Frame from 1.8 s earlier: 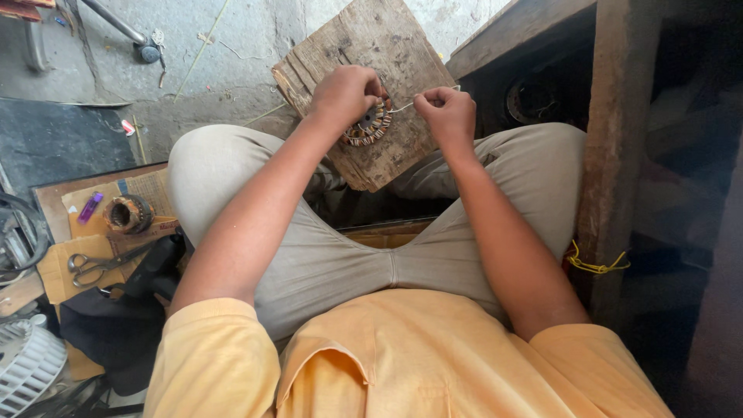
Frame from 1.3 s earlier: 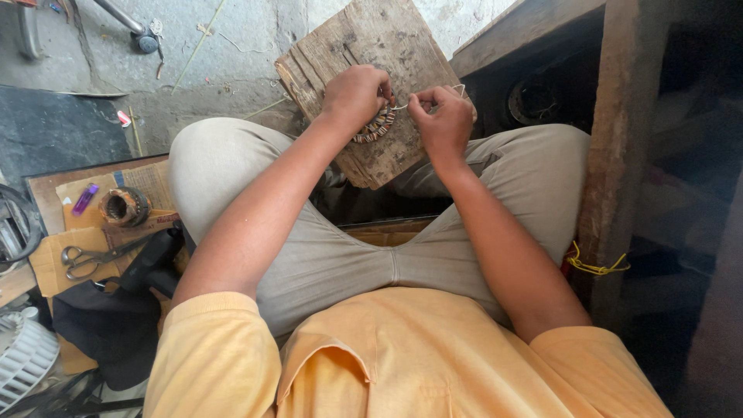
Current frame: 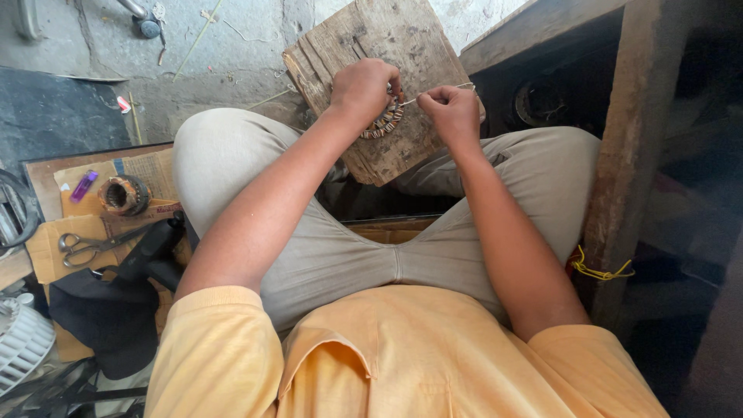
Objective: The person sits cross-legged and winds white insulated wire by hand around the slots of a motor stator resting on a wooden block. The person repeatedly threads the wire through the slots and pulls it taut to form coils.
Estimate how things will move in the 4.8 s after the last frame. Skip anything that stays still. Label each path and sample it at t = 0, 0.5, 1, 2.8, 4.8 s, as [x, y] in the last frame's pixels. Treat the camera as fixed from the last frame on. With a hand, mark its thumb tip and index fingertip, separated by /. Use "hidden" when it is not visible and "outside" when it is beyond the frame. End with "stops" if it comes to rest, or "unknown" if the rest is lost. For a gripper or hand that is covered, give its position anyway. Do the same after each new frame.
white insulated wire: [412, 101] [410, 103] [409, 103] [317, 109] [383, 98]
right hand: [422, 97]/[425, 99] [420, 98]/[425, 100] [418, 100]/[423, 103] [462, 62]/[444, 74] [418, 100]/[408, 89]

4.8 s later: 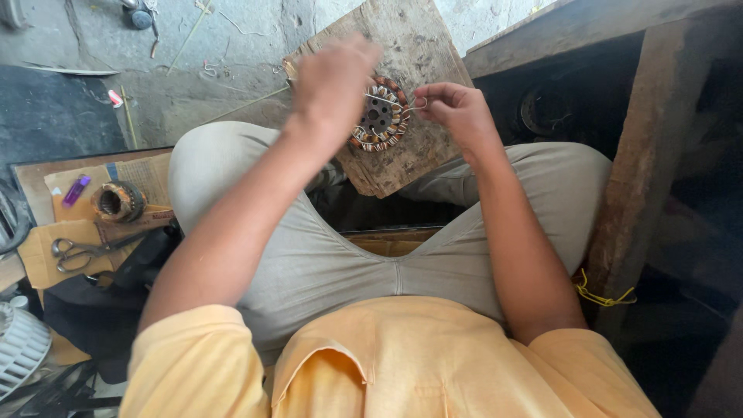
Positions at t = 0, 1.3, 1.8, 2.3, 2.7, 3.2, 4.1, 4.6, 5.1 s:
white insulated wire: [392, 102] [393, 117] [428, 105] [461, 79] [509, 59] [452, 70] [452, 81] [427, 109] [426, 107]
left hand: [346, 61]/[352, 56] [365, 121]/[360, 118] [381, 68]/[387, 76] [400, 50]/[406, 57] [409, 65]/[406, 68] [411, 81]/[410, 88] [401, 79]/[393, 84] [407, 94]/[398, 94] [401, 114]/[399, 105]
right hand: [427, 104]/[418, 93] [414, 115]/[417, 107] [496, 83]/[480, 81] [524, 66]/[556, 59] [587, 47]/[565, 55] [495, 62]/[487, 75] [485, 64]/[494, 55] [429, 90]/[435, 82] [438, 94]/[445, 93]

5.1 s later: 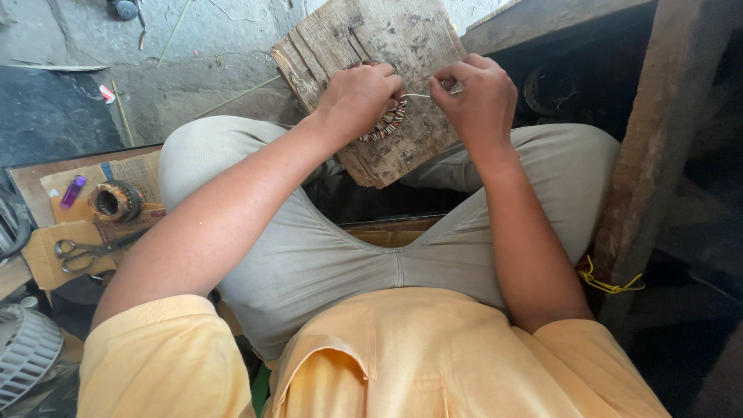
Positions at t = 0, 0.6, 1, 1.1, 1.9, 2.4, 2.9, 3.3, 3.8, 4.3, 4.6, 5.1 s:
white insulated wire: [420, 95] [418, 95] [418, 98] [417, 98] [413, 96] [420, 94] [418, 94] [417, 93] [422, 92] [410, 97] [410, 95] [334, 63]
left hand: [395, 103]/[392, 95] [395, 98]/[395, 101] [400, 94]/[403, 91] [397, 88]/[397, 86] [388, 100]/[391, 91] [395, 103]/[400, 98] [394, 100]/[394, 89] [400, 98]/[398, 94] [411, 99]/[410, 96] [395, 107]/[392, 93] [397, 100]/[398, 91] unknown
right hand: [433, 81]/[440, 80] [427, 86]/[436, 85] [428, 86]/[438, 84] [427, 87]/[438, 84] [424, 89]/[432, 86] [429, 84]/[441, 83] [427, 85]/[440, 85] [426, 87]/[438, 86] [426, 89]/[435, 90] [421, 91]/[430, 94] [413, 97]/[422, 94] [466, 64]/[449, 47]

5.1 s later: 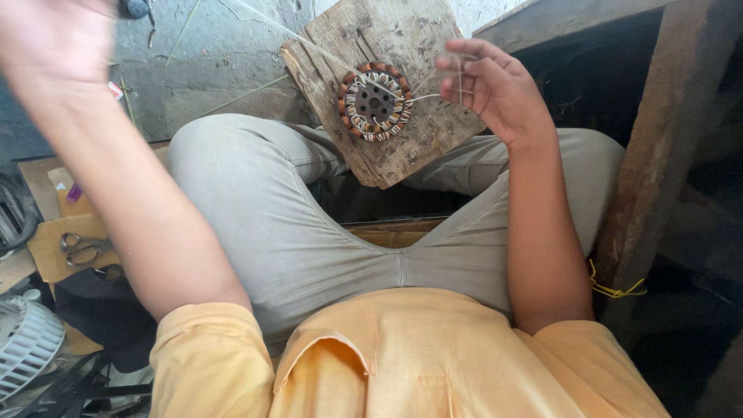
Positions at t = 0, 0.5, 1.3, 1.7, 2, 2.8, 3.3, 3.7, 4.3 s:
white insulated wire: [337, 60] [393, 98] [328, 75] [238, 95] [240, 70] [324, 84] [309, 87] stops
right hand: [468, 63]/[452, 46] [495, 26]/[473, 44] [499, 35]/[500, 1] [445, 76]/[434, 79] [417, 99]/[420, 93] [404, 107]/[404, 95] [410, 99]/[410, 91] [409, 105]/[409, 97] [402, 109]/[414, 105]

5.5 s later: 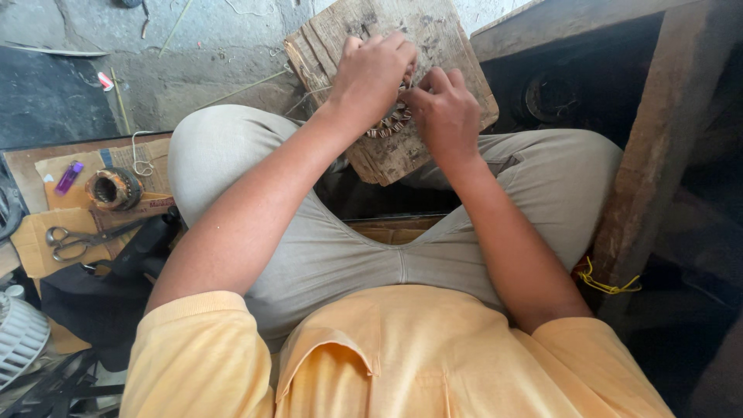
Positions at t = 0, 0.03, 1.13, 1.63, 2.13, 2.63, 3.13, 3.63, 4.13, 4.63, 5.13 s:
white insulated wire: [313, 92] [313, 92] [302, 67] [302, 72] [394, 63] [400, 61] [408, 71] stops
left hand: [398, 64]/[406, 68] [400, 66]/[407, 67] [376, 47]/[384, 40] [358, 55]/[362, 44] [387, 53]/[383, 57] [389, 50]/[386, 57] [404, 47]/[398, 51] [404, 51]/[399, 55] [391, 80]/[395, 57] [393, 92]/[398, 67] [395, 99]/[399, 71]
right hand: [413, 101]/[403, 95] [413, 101]/[404, 96] [419, 112]/[422, 108] [420, 102]/[421, 96] [392, 97]/[398, 94] [395, 82]/[396, 81] [402, 105]/[405, 98] [401, 94]/[413, 93] [402, 96]/[408, 93] [408, 103]/[411, 97] [410, 101]/[416, 98]

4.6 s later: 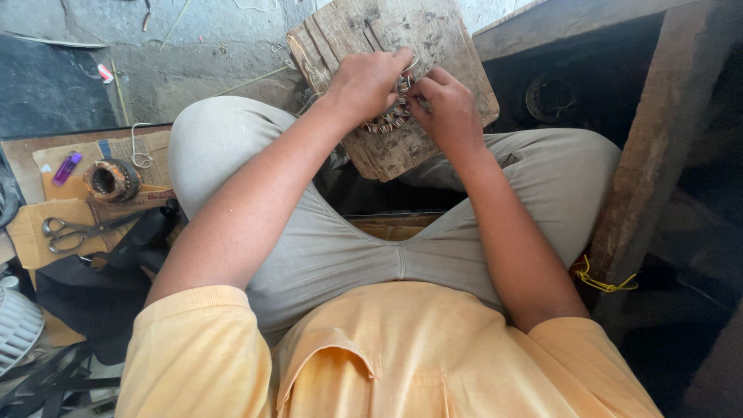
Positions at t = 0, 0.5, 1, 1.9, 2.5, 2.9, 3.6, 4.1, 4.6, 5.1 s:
white insulated wire: [412, 64] [413, 68] [408, 67] [415, 58] [509, 45] [446, 77] [516, 36] [439, 78] [427, 79] [438, 79]
left hand: [394, 89]/[400, 64] [396, 96]/[401, 68] [398, 92]/[398, 83] [417, 21]/[395, 39] outside [436, 50]/[415, 52] [420, 38]/[404, 51] [421, 61]/[405, 67] [424, 64]/[414, 65] [412, 87]/[410, 81]
right hand: [410, 100]/[413, 94] [412, 98]/[418, 96] [410, 99]/[417, 95] [415, 61]/[412, 63] [561, 65]/[548, 70] [473, 43]/[464, 47] [613, 15]/[595, 18] [447, 59]/[459, 49] [432, 60]/[434, 47] [445, 63]/[449, 53]

